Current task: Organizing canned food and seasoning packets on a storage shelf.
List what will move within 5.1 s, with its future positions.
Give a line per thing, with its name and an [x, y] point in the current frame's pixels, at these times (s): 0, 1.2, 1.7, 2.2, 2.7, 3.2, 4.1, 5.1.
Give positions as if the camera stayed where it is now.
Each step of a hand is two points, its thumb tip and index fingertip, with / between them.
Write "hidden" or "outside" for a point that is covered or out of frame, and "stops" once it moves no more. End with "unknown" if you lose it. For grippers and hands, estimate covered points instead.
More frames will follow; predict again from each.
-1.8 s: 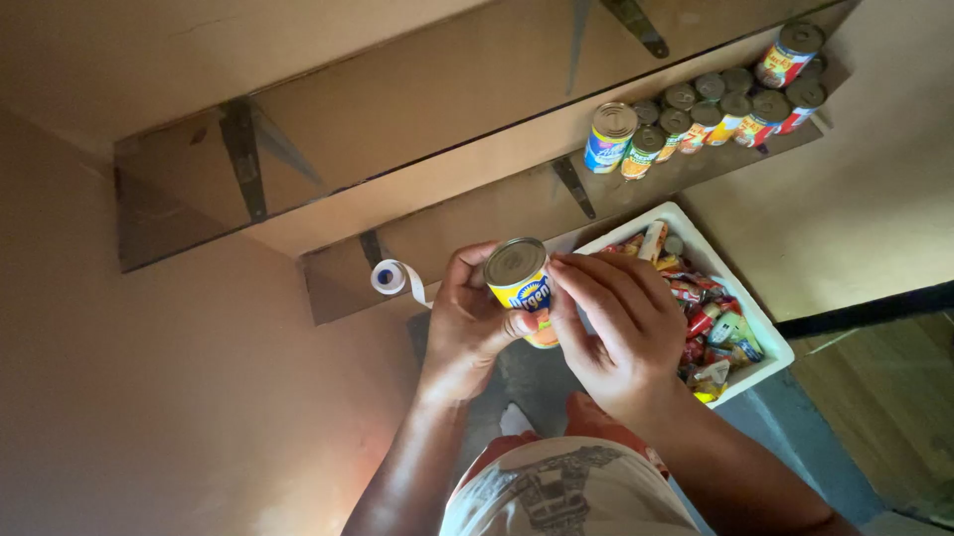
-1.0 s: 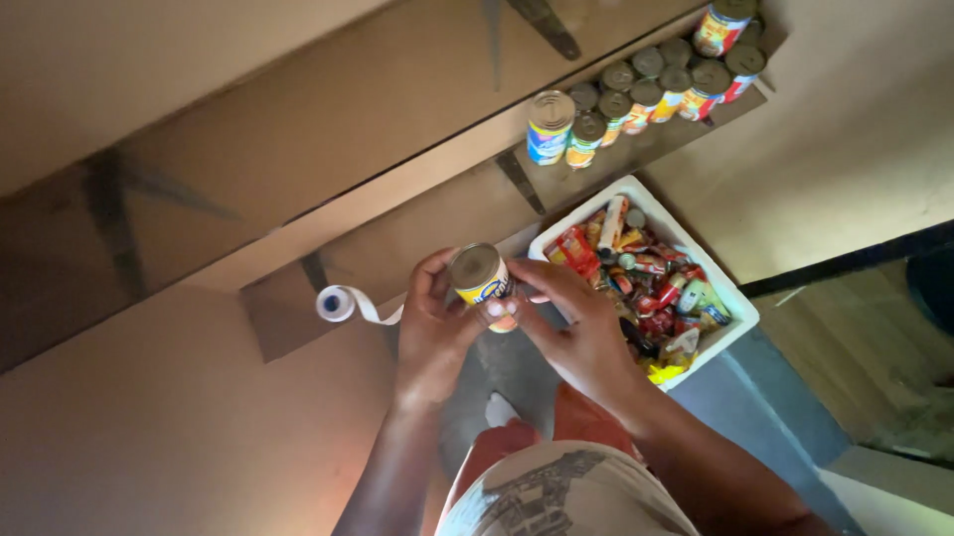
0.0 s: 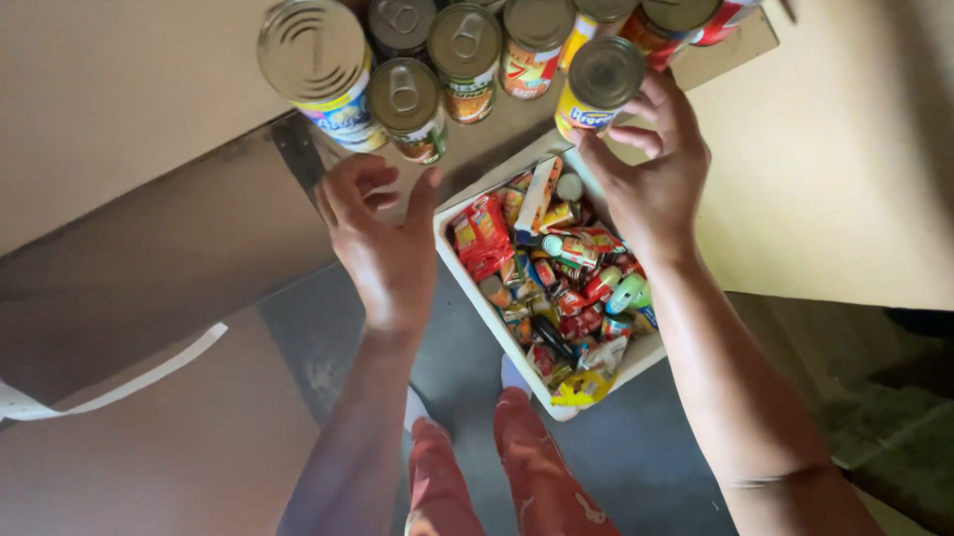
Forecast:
yellow Argentina can: [599, 86] [590, 132] stops
green Fresca tuna can: hidden hidden hidden hidden [313, 465] outside outside [53, 523]
left hand: [434, 174]/[381, 167] [450, 203]/[398, 186] [465, 392]/[449, 372] [452, 405]/[433, 379] [325, 474]/[306, 414] outside [87, 526]/[30, 492] [82, 527]/[30, 457]
right hand: [575, 129]/[625, 66] [590, 169]/[660, 115] [530, 297]/[543, 285] [514, 281]/[534, 278] [355, 506]/[348, 473] [48, 440]/outside [70, 477]/[62, 460] [92, 439]/[106, 431]

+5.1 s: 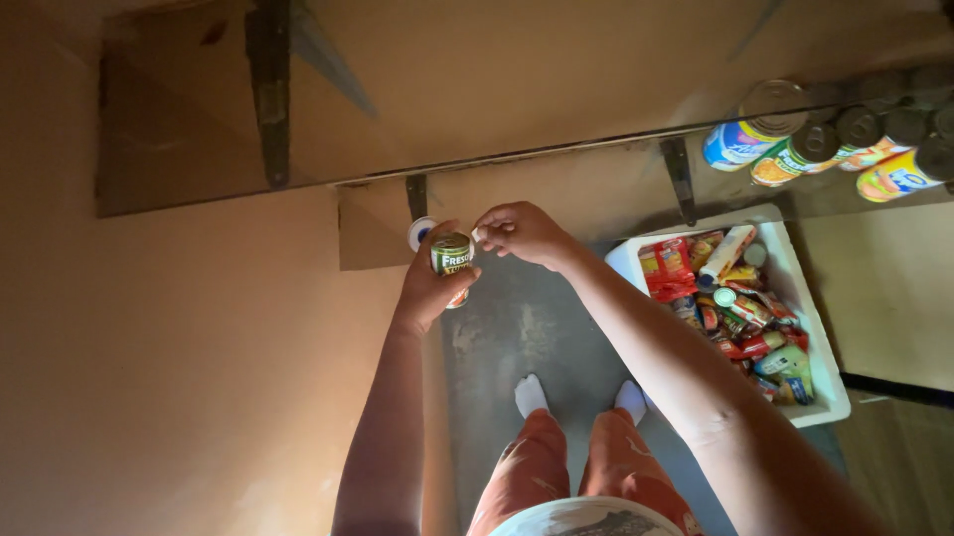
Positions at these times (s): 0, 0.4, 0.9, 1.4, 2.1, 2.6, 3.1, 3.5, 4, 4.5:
green Fresca tuna can: [453, 265] [452, 257] [663, 379] outside outside [855, 507] [839, 271] [784, 209] [776, 187] [786, 189]
white roll of price labels: [425, 234] [403, 217] stops
left hand: [476, 273]/[456, 225] [483, 255]/[459, 224] [594, 321]/[635, 288] [829, 433]/[870, 401] [838, 471]/[809, 390] [821, 461]/[775, 381] [806, 294]/[832, 225] [751, 231]/[749, 192] [746, 211]/[731, 191] [752, 218]/[736, 200]
right hand: [481, 234]/[475, 236] [532, 246]/[528, 238] [719, 340]/[731, 330] outside [924, 535]/outside [811, 484]/[842, 424] [772, 291]/[807, 261] [744, 230]/[777, 202] [766, 256]/[777, 244] [687, 336]/[686, 327]

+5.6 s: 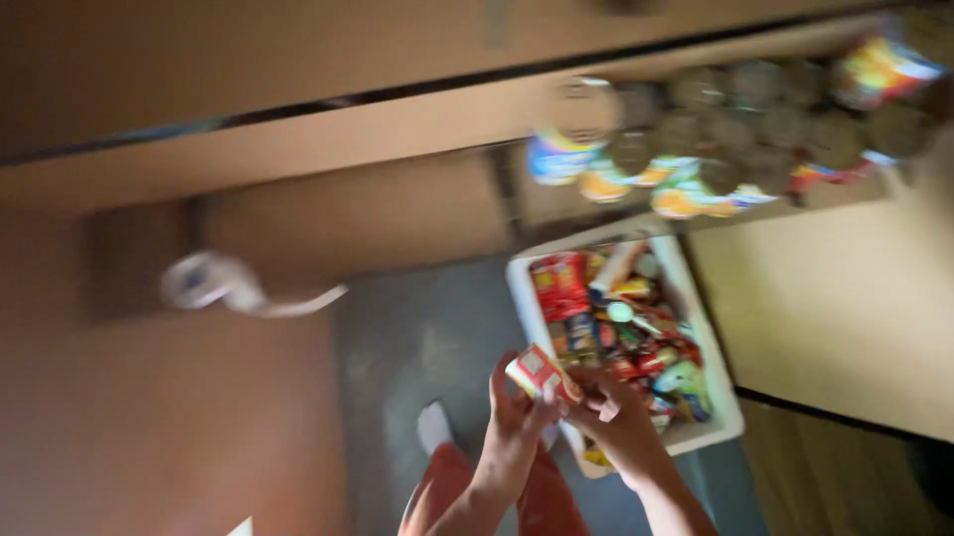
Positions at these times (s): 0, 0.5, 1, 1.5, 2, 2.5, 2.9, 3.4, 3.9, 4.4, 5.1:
red Lucky 7 can: [543, 378] [242, 399] [231, 368] [220, 366] [224, 367] [232, 358] [224, 353] [264, 480] outside outside outside
white roll of price labels: [198, 280] [198, 280] [198, 280] [197, 315] [194, 330] [196, 328] [169, 324] stops
left hand: [550, 395]/[515, 354] [278, 395]/[255, 380] [259, 372]/[244, 341] [248, 375]/[228, 326] [257, 377]/[230, 326] [264, 371]/[246, 329] [259, 360]/[238, 314] outside/[265, 370] outside outside outside
right hand: [565, 405]/[567, 372] [278, 315]/[266, 304] [268, 322]/[246, 296] [251, 344]/[246, 326] [256, 342]/[249, 334] [275, 310]/[270, 315] [303, 300]/[298, 295] [309, 469]/[284, 454] outside unknown

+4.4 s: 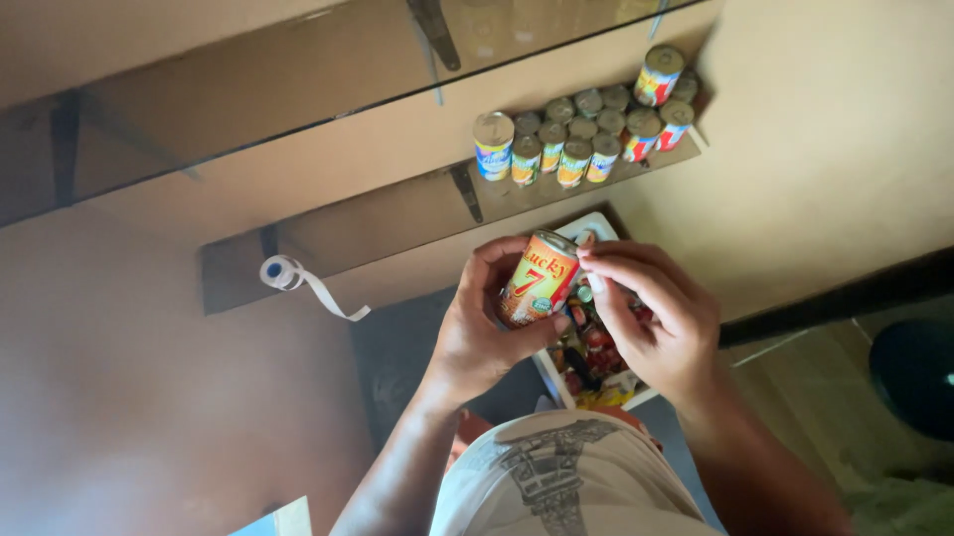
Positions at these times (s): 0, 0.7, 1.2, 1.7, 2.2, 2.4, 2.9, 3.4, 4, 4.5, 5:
red Lucky 7 can: [540, 280] [573, 292] [598, 305] [601, 302] [597, 304] [594, 303] [593, 301] [580, 298] [547, 222] [525, 185] [520, 175]
left hand: [567, 325]/[527, 242] [596, 334]/[540, 274] [623, 342]/[568, 244] [638, 350]/[571, 248] [641, 362]/[569, 253] [640, 359]/[565, 254] [624, 331]/[567, 254] [581, 287]/[563, 253] [546, 235]/[535, 196] [529, 208]/[512, 180] [527, 192]/[508, 185]
right hand: [598, 266]/[594, 255] [646, 293]/[638, 273] [649, 286]/[642, 268] [653, 284]/[664, 271] [629, 290]/[638, 275] [619, 302]/[628, 275] [638, 306]/[618, 279] [601, 294]/[606, 277] [552, 241]/[554, 204] [525, 201]/[536, 170] [540, 208]/[536, 187]

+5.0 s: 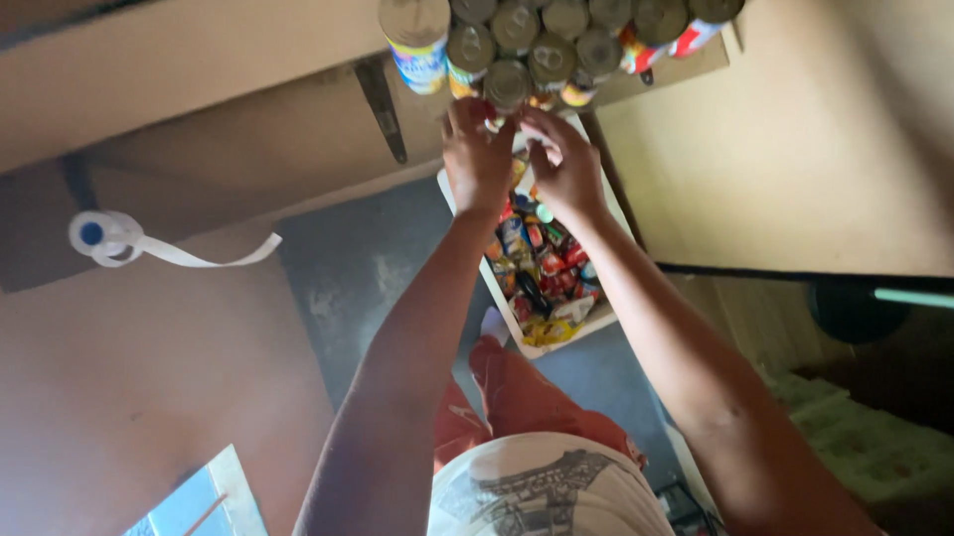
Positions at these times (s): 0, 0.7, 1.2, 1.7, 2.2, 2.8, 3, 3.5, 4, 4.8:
red Crispy Fry packet: hidden hidden hidden hidden [450, 291] [353, 343] [299, 321] [271, 344] [310, 312] [296, 307]
red Crispy Fry packet: hidden hidden hidden hidden hidden [406, 347] [348, 234] [199, 178] [236, 188] [236, 188]
white roll of price labels: [97, 234] [97, 234] [97, 234] [97, 234] [97, 234] [97, 234] [97, 234] [97, 234] [97, 234] [153, 265]
left hand: [514, 117]/[484, 104] [484, 283]/[472, 272] [473, 298]/[468, 287] [448, 347]/[446, 339] [442, 293]/[455, 287] [351, 338]/[379, 308] [276, 317]/[281, 291] [243, 347]/[262, 328] [261, 292]/[249, 272] [248, 271]/[257, 272]
right hand: [533, 146]/[530, 110] [595, 249]/[591, 242] [522, 246]/[517, 228] [516, 229]/[514, 225] [495, 338]/[484, 330] [435, 309]/[432, 290] [393, 213]/[391, 198] [252, 155]/[247, 113] [246, 266]/[228, 258] [235, 274]/[219, 271]

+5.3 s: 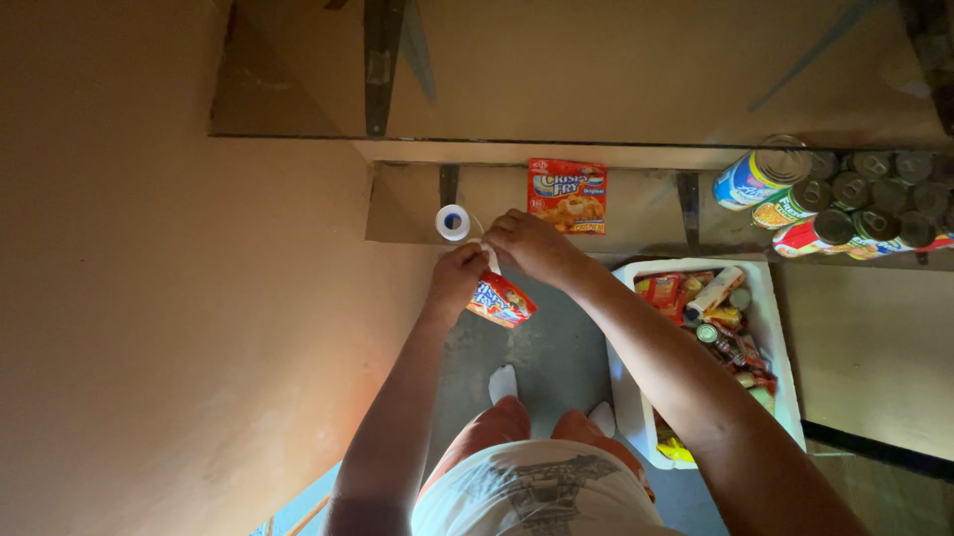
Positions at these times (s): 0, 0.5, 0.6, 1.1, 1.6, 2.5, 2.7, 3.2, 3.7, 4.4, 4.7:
red Crispy Fry packet: [499, 299] [501, 288] [500, 288] [504, 275] [573, 348] outside outside outside outside outside outside
left hand: [485, 256]/[491, 260] [480, 240]/[491, 243] [479, 236]/[489, 244] [466, 228]/[473, 239] [565, 343]/[566, 314] outside/[776, 495] outside/[780, 515] outside outside outside outside
right hand: [497, 253]/[488, 243] [503, 240]/[497, 237] [504, 237]/[499, 235] [579, 242]/[576, 234] [648, 350]/[647, 338] outside outside outside outside outside outside

